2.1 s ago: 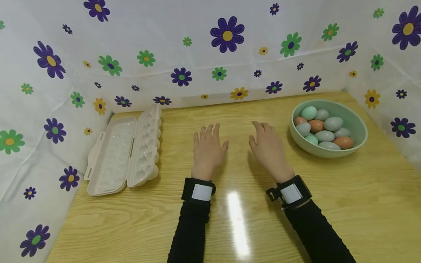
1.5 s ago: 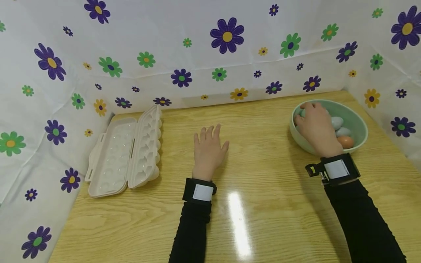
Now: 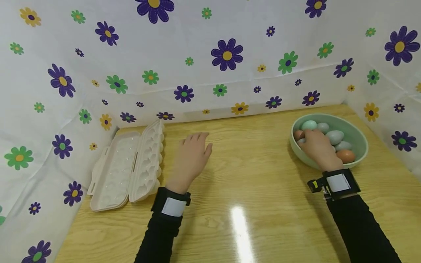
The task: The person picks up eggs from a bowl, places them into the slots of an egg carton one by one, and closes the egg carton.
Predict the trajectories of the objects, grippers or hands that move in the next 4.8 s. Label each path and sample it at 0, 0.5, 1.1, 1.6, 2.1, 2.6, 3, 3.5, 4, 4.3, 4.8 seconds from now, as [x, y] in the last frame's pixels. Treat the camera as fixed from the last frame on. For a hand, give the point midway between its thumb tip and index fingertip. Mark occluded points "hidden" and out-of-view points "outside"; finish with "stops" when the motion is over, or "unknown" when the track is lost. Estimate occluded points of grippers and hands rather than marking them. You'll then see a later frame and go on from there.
white plastic egg carton: [130, 167] [130, 167] [131, 165] [132, 165] [136, 164] [150, 161] [171, 158] [189, 155] [207, 154] [213, 151] [227, 158]
left hand: [203, 138] [132, 142] [102, 165] [98, 170] [96, 164] [109, 156] [127, 150] [146, 142] [163, 135] [170, 132] [184, 135]

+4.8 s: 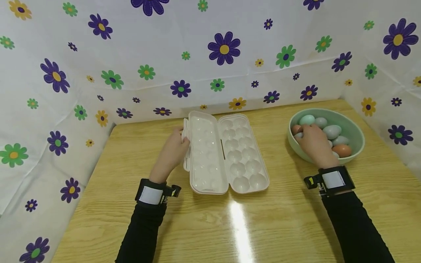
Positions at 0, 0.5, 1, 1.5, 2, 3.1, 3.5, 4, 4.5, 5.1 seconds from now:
white plastic egg carton: [224, 153] [240, 162] [245, 164] stops
gray egg: [299, 137] [299, 137] [299, 137] [299, 137] [299, 136] [265, 114] [255, 118] [247, 124] [244, 129] [243, 130]
left hand: [181, 131] [199, 136] stops
right hand: [287, 133] [287, 134] [288, 134] [287, 134] [286, 133] [252, 115] [242, 120] [235, 125] [233, 130] [233, 130]

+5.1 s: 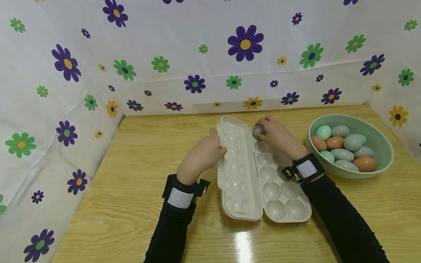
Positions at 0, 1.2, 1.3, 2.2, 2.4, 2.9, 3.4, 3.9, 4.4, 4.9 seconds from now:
right hand: [247, 131] [249, 131] [249, 131] [272, 125] [283, 121] [306, 120] [332, 126] [336, 135] stops

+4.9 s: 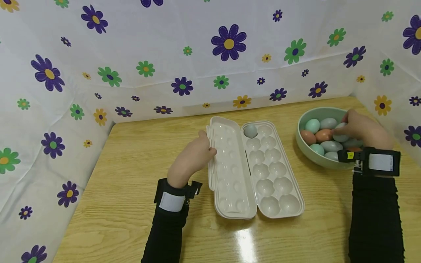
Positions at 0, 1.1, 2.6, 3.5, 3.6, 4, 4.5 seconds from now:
gray egg: [341, 132] [341, 132] [319, 115] [305, 111] [303, 111] [295, 112] [278, 118]
right hand: [323, 128] [322, 130] [300, 115] [287, 111] [285, 111] [278, 112] [263, 118]

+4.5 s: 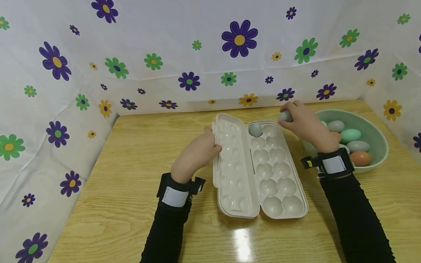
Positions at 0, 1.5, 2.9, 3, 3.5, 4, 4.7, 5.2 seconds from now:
gray egg: [286, 118] [270, 129] stops
right hand: [270, 118] [259, 127] [260, 126] [260, 126] [262, 125] [277, 116] [311, 110] [327, 121]

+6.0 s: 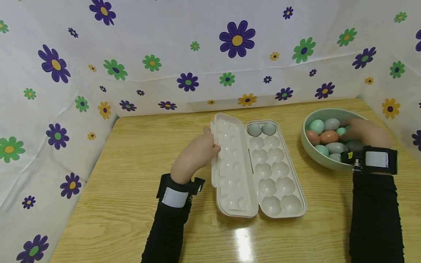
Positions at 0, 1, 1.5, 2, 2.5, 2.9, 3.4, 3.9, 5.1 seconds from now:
mint green egg: [344, 133] [346, 132] [346, 128] [343, 122] [341, 118] [338, 116] [331, 115] [327, 113] [313, 109]
right hand: [327, 134] [328, 131] [328, 127] [326, 123] [324, 118] [320, 117] [312, 115] [307, 112] [294, 108]

